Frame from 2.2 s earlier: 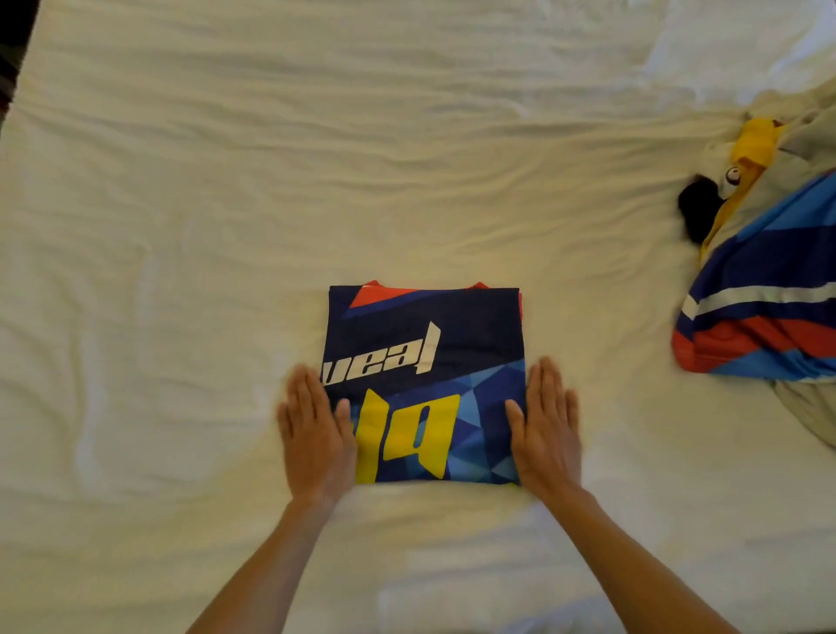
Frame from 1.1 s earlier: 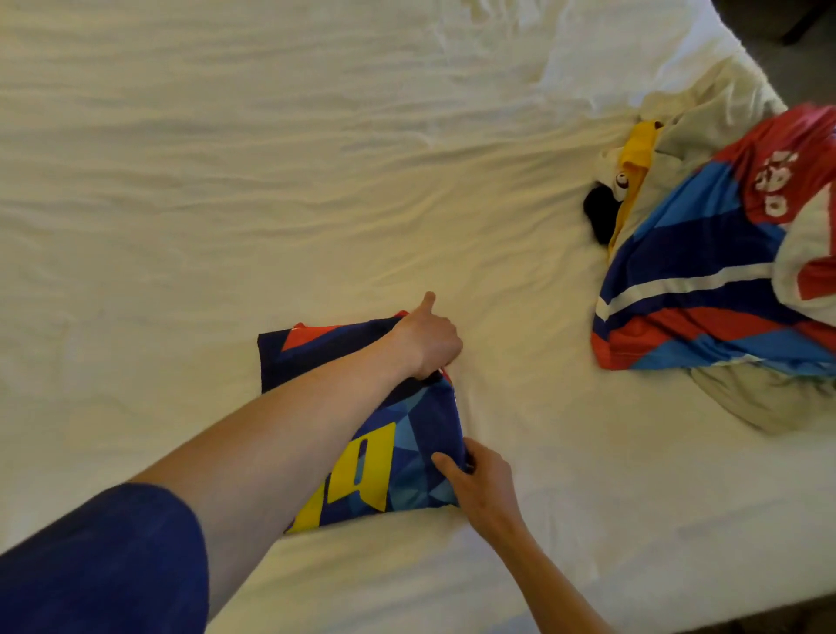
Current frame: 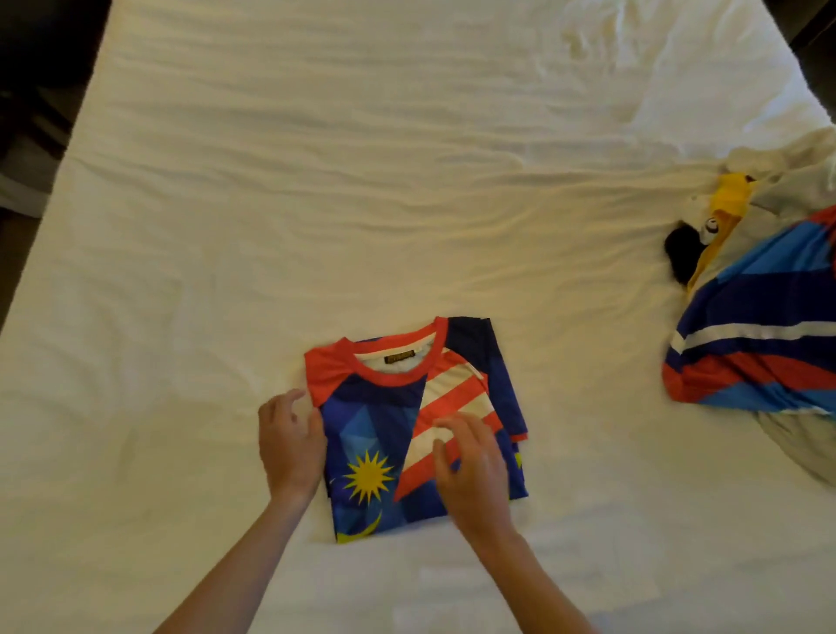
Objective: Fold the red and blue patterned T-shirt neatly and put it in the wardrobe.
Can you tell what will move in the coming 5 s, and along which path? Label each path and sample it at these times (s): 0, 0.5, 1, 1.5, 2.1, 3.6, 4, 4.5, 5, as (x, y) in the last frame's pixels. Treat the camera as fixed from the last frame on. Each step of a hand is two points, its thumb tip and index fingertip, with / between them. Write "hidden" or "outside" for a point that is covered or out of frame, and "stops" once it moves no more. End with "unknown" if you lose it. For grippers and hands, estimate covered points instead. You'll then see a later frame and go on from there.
red and blue patterned T-shirt with yellow star: (413, 426) (420, 423) (415, 427) (410, 442) (410, 441) (394, 368) hidden hidden hidden
left hand: (311, 419)/(306, 398) (334, 388)/(329, 391) (328, 412)/(326, 437) (321, 468)/(313, 491) (317, 387)/(322, 403) (281, 295)/(286, 300) unknown
right hand: (438, 440)/(436, 427) (493, 377)/(497, 393) (492, 413)/(482, 428) (496, 470)/(502, 486) (502, 382)/(499, 405) (494, 290)/(490, 299) unknown

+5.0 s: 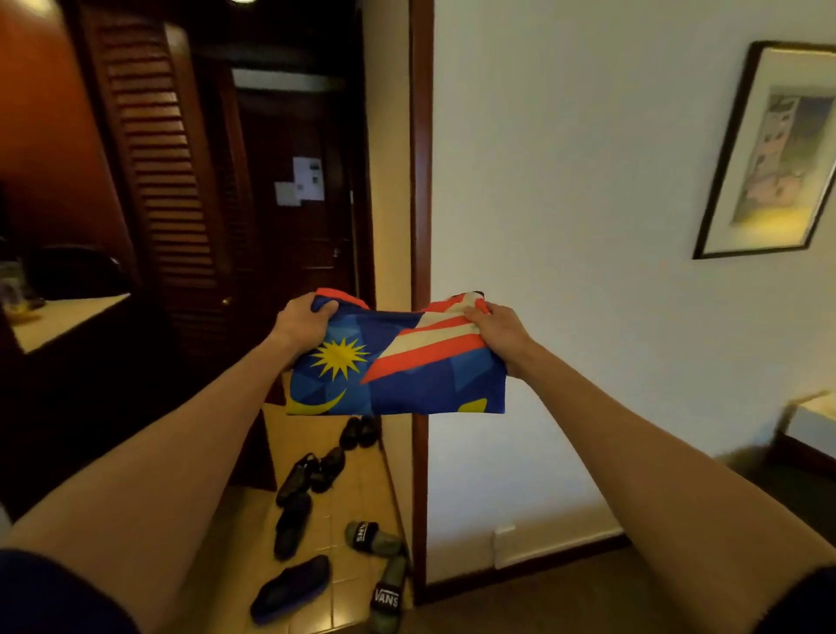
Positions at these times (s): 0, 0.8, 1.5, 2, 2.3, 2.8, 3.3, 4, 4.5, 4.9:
red and blue patterned T-shirt with yellow star: (396, 358) (291, 289) (297, 256) (274, 253) (227, 257) (164, 279) (141, 344) (91, 400) (96, 421) (100, 420)
left hand: (333, 303)/(328, 311) (250, 261)/(249, 266) (269, 237)/(269, 242) (247, 241)/(246, 246) (201, 243)/(198, 249) (145, 260)/(141, 264) (114, 336)/(107, 347) (66, 400)/(71, 400) (94, 424)/(92, 432) (100, 425)/(98, 429)
right hand: (464, 303)/(462, 310) (321, 255)/(323, 257) (315, 233)/(316, 236) (286, 230)/(287, 233) (237, 234)/(235, 236) (173, 252)/(166, 254) (139, 319)/(135, 320) (95, 375)/(91, 378) (119, 399)/(116, 403) (125, 399)/(120, 401)

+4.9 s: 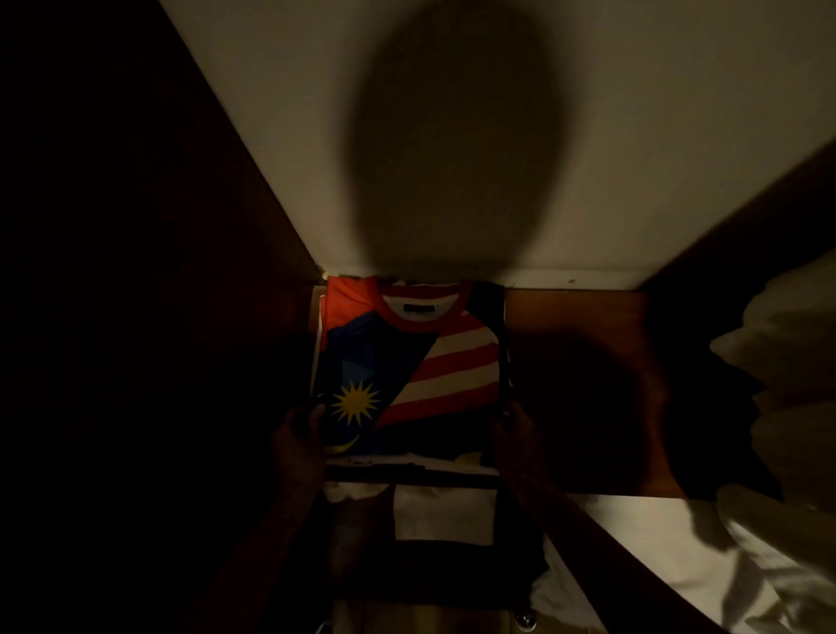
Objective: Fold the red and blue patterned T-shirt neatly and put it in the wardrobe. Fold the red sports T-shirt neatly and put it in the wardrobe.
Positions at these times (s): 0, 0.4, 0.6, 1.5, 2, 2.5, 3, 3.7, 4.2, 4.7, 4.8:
left hand: (318, 412)/(319, 405) (365, 352)/(342, 333) (401, 360)/(388, 331) (357, 233)/(347, 221) unknown
right hand: (488, 414)/(491, 394) (445, 372)/(470, 329) (428, 381)/(439, 343) (581, 271)/(567, 264) unknown

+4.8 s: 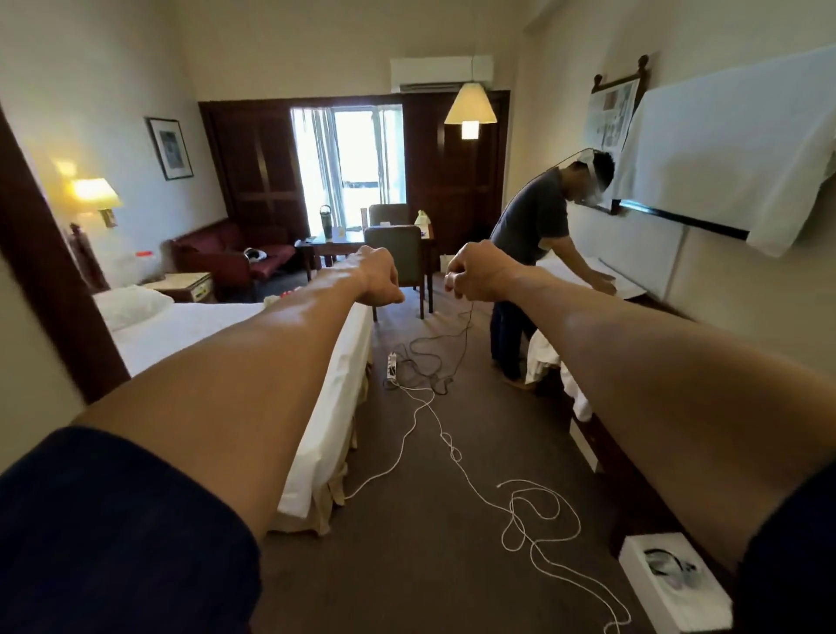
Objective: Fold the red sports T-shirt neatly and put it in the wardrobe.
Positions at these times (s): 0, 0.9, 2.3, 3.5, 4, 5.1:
red sports T-shirt with Harapan lettering: (305, 303) (305, 303) (305, 303) (304, 297) (308, 262) (265, 221)
left hand: (403, 293)/(393, 291) (384, 215)/(380, 216) (317, 231)/(315, 232) (305, 288)/(308, 286) (292, 241)/(291, 242) (243, 194)/(243, 193)
right hand: (448, 277)/(446, 288) (407, 212)/(407, 219) (335, 221)/(336, 223) (316, 287)/(317, 289) (306, 246)/(302, 248) (251, 168)/(248, 169)

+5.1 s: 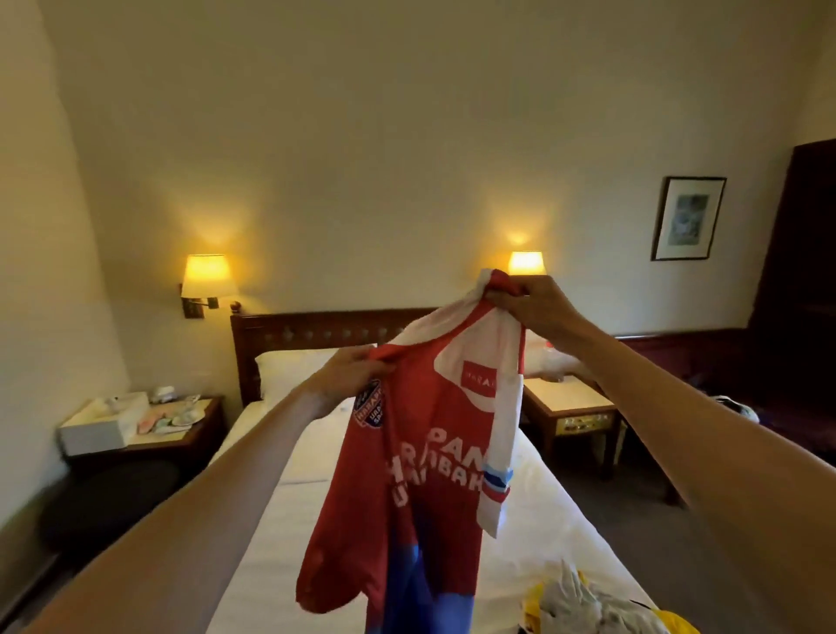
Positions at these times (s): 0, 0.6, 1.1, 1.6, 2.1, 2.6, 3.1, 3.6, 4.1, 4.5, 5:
red sports T-shirt with Harapan lettering: (425, 477) (346, 464) (324, 459) (346, 433) (320, 427) (308, 435) (306, 450) (299, 529) (157, 520) (261, 620) outside
left hand: (393, 369)/(401, 363) (285, 335)/(283, 331) (251, 299)/(255, 300) (239, 254)/(235, 259) (218, 211)/(219, 242) (203, 201)/(204, 242) (211, 236)/(187, 275) (194, 357)/(205, 364) (95, 386)/(108, 386) (341, 607)/(348, 604) outside
right hand: (487, 292)/(483, 293) (420, 271)/(413, 268) (429, 274)/(421, 275) (436, 235)/(427, 238) (421, 225)/(419, 241) (407, 232)/(420, 237) (423, 242)/(421, 263) (387, 322)/(388, 340) (275, 377)/(268, 379) (361, 495)/(358, 500) outside

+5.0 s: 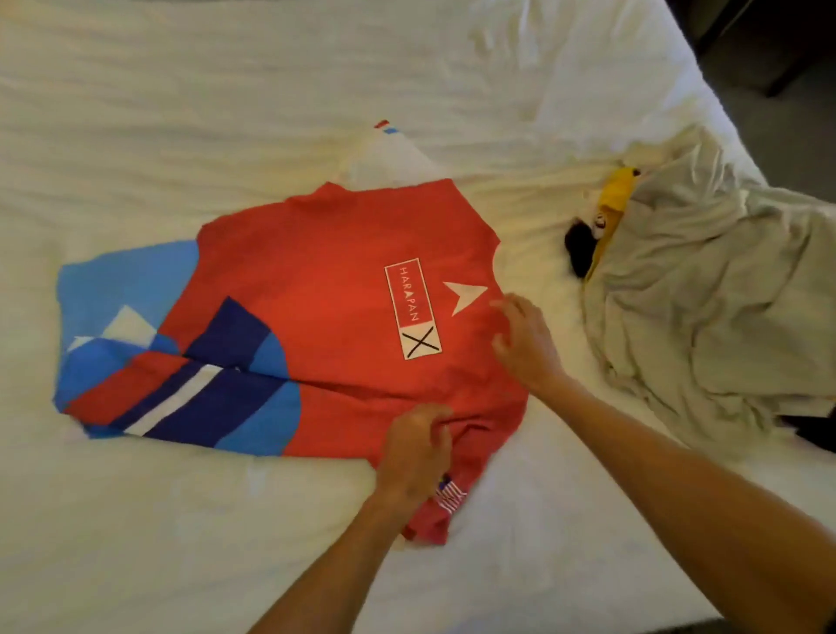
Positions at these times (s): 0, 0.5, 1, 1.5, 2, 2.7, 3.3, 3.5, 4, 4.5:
red sports T-shirt with Harapan lettering: (313, 327) (320, 324) (315, 346) (321, 344) (292, 367) (259, 377) (272, 370) (251, 378) (266, 371) (286, 373)
left hand: (443, 430)/(451, 414) (353, 462)/(373, 432) (316, 490)/(318, 457) (147, 446)/(171, 416) (99, 511)/(54, 486) outside (44, 547)/(43, 544) outside (6, 563)/(31, 569) (307, 512)/(311, 511)
right hand: (501, 341)/(494, 309) (464, 486)/(451, 470) (432, 531)/(420, 491) (281, 475)/(266, 452) (245, 526)/(231, 505) (233, 496)/(228, 487) (255, 511)/(235, 499) (239, 519)/(227, 512) (252, 538)/(238, 526) (432, 498)/(466, 487)

